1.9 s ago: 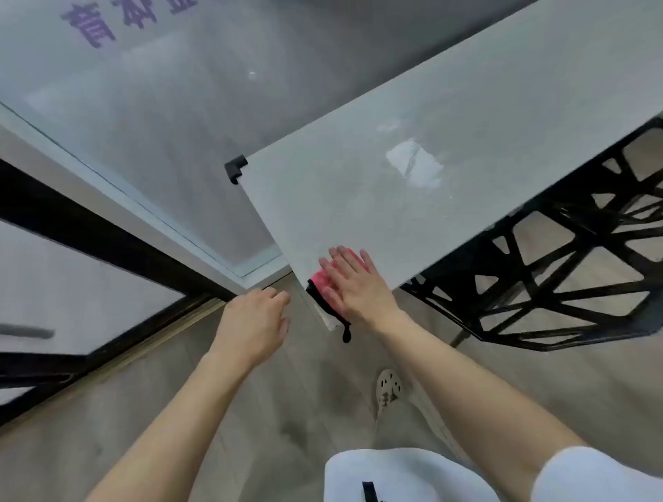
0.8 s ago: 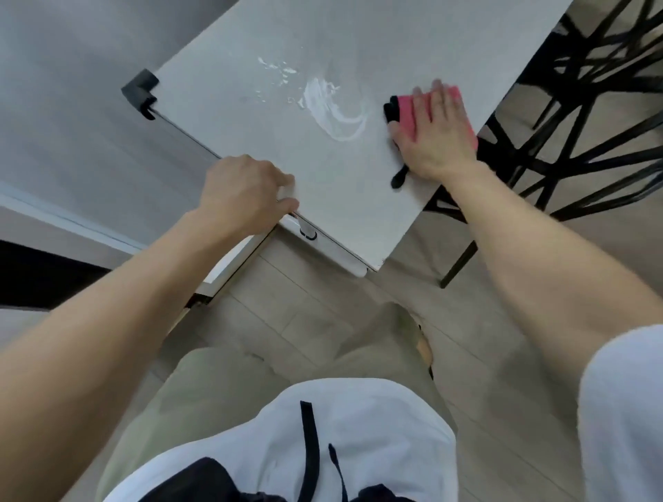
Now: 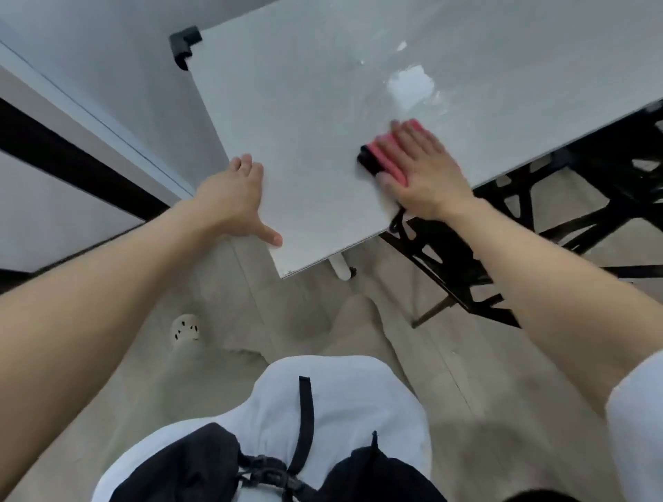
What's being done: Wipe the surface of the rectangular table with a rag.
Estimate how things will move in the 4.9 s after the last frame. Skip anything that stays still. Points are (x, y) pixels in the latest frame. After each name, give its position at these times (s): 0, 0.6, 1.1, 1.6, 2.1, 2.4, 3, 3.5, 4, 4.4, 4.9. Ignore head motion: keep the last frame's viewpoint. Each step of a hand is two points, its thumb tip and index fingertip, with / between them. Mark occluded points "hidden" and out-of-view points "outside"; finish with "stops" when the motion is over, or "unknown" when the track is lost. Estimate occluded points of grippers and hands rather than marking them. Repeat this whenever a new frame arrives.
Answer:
pink rag with black trim: (401, 155) (398, 124) (292, 142) (251, 171) (264, 193) (218, 87) (242, 111) (259, 86) (217, 61) (226, 79) (263, 67)
left hand: (286, 247)/(254, 169) (288, 245)/(251, 158) (287, 232)/(253, 203) (281, 231)/(261, 212) (280, 228)/(261, 232) (282, 223)/(243, 223) (251, 183)/(233, 182) (253, 186)/(235, 181) (254, 184)/(232, 180) (254, 182)/(232, 178) (255, 177)/(198, 87)
right hand: (379, 172)/(381, 132) (365, 121)/(382, 88) (269, 156)/(261, 119) (237, 190)/(216, 164) (261, 218)/(227, 201) (201, 107)/(181, 85) (239, 135)/(204, 118) (248, 106)/(230, 76) (204, 73)/(188, 52) (213, 92)/(196, 62) (247, 80)/(235, 51)

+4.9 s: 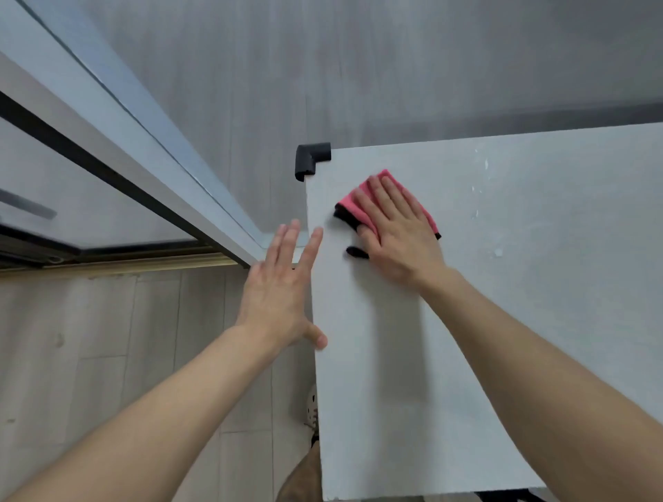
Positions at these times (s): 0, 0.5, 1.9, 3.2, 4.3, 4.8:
pink rag with black trim: (386, 214) (401, 174) (381, 237) (382, 348) (493, 443) (519, 427)
left hand: (335, 344)/(311, 223) (333, 348)/(318, 221) (336, 352)/(324, 225) (333, 347)/(322, 228) (291, 343)/(340, 297) (353, 347)/(353, 293)
right hand: (364, 224)/(362, 184) (373, 171)/(393, 142) (366, 255)/(353, 214) (363, 370)/(357, 322) (457, 416)/(504, 390) (486, 407)/(530, 375)

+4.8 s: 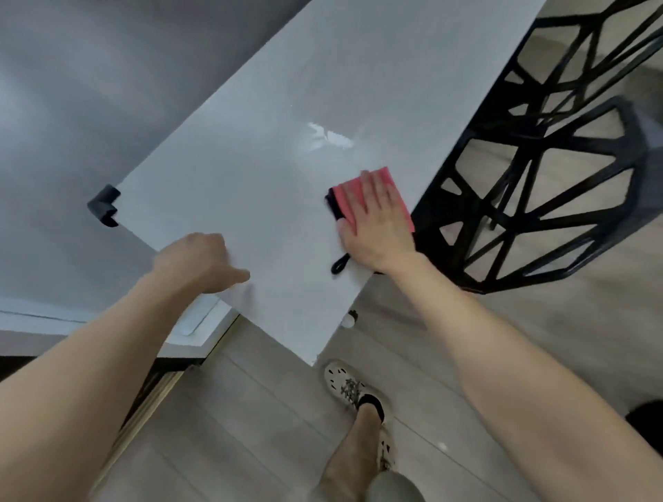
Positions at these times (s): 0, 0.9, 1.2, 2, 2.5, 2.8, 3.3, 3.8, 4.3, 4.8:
pink rag with black trim: (371, 209) (431, 130) (367, 167) (328, 189) (313, 162) (380, 92) (342, 95) (316, 92) (257, 100) (208, 128)
left hand: (247, 273)/(219, 248) (300, 234)/(253, 157) (301, 233)/(254, 155) (307, 225)/(256, 154) (305, 225)/(253, 153) (304, 226)/(251, 151) (306, 223)/(241, 153) (254, 171)/(196, 122) (247, 182)/(183, 129) (246, 181)/(181, 134)
right hand: (342, 217)/(349, 181) (406, 121)/(425, 100) (347, 177)/(340, 153) (307, 197)/(306, 166) (292, 174)/(285, 147) (357, 92)/(367, 72) (321, 99)/(320, 78) (289, 96)/(295, 72) (239, 107)/(239, 81) (204, 144)/(182, 128)

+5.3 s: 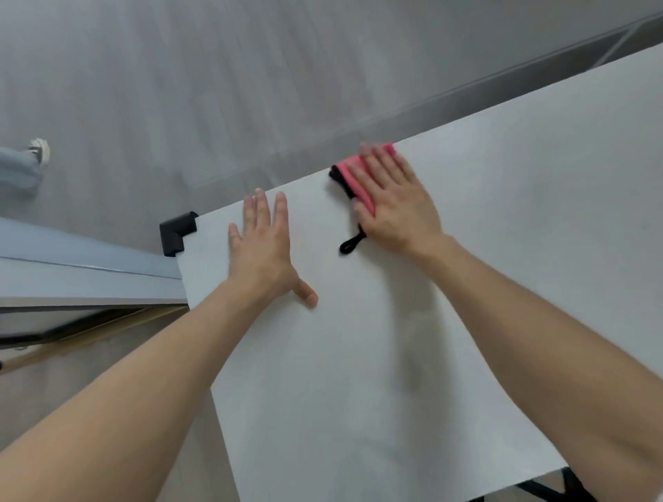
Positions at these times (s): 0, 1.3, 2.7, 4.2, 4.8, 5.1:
pink rag with black trim: (378, 186) (475, 202) (516, 167) (587, 330) (517, 358) (432, 382)
left hand: (323, 306)/(273, 191) (421, 193)/(421, 174) (421, 188)/(420, 167) (337, 344)/(346, 326) (338, 342)/(345, 325) (341, 352)/(347, 331)
right hand: (356, 197)/(351, 154) (452, 213)/(453, 171) (502, 182)/(489, 144) (556, 324)/(593, 282) (477, 357)/(506, 307) (400, 393)/(396, 344)

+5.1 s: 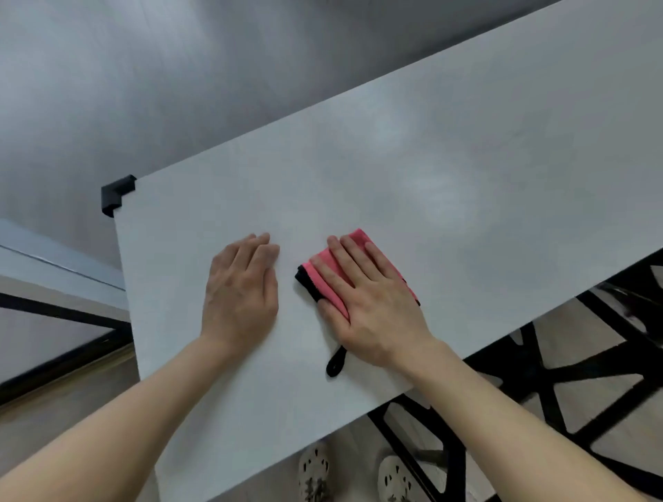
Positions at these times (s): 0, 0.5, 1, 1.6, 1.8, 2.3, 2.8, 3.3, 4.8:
pink rag with black trim: (354, 285) (412, 126) (352, 132) (299, 245) (425, 230) (303, 352) (405, 312) (655, 203) (499, 181)
left hand: (265, 270)/(273, 254) (258, 215)/(242, 167) (257, 211)/(241, 168) (172, 341)/(179, 342) (212, 377)/(220, 373) (195, 435)/(197, 417) (328, 355)/(332, 332) (503, 311)/(465, 274) (480, 273)/(398, 185)
right hand: (322, 297)/(316, 253) (386, 123)/(400, 99) (330, 133)/(333, 109) (279, 264)/(268, 233) (399, 231)/(409, 193) (277, 376)/(266, 323) (377, 333)/(365, 283) (620, 202)/(624, 165) (480, 201)/(458, 164)

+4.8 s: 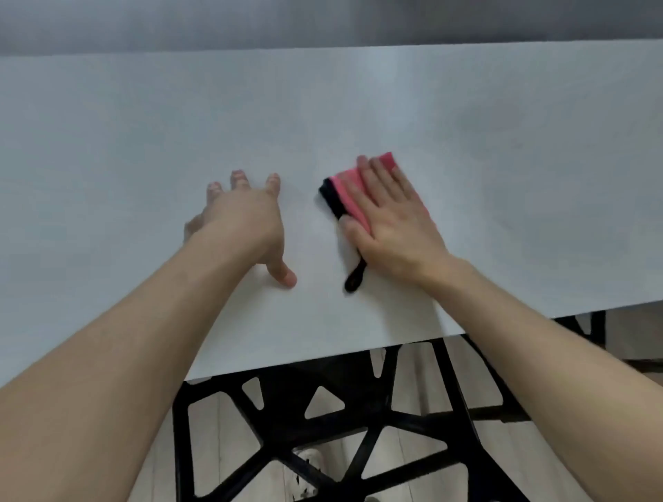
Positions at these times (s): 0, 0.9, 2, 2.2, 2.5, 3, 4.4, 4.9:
pink rag with black trim: (375, 202) (396, 204) (602, 220) (489, 263) (658, 253) outside (609, 184) (598, 207)
left hand: (304, 291)/(276, 169) (305, 287)/(269, 166) (456, 310)/(421, 198) (446, 307)/(437, 236) (490, 346)/(466, 252) (504, 356)/(466, 247) (562, 294)/(511, 190) (567, 294)/(508, 190)
right hand: (343, 216)/(344, 168) (374, 225)/(357, 180) (582, 218)/(584, 177) (465, 282)/(452, 229) (631, 237)/(654, 206) (655, 245)/outside (593, 171)/(596, 134) (558, 215)/(537, 172)

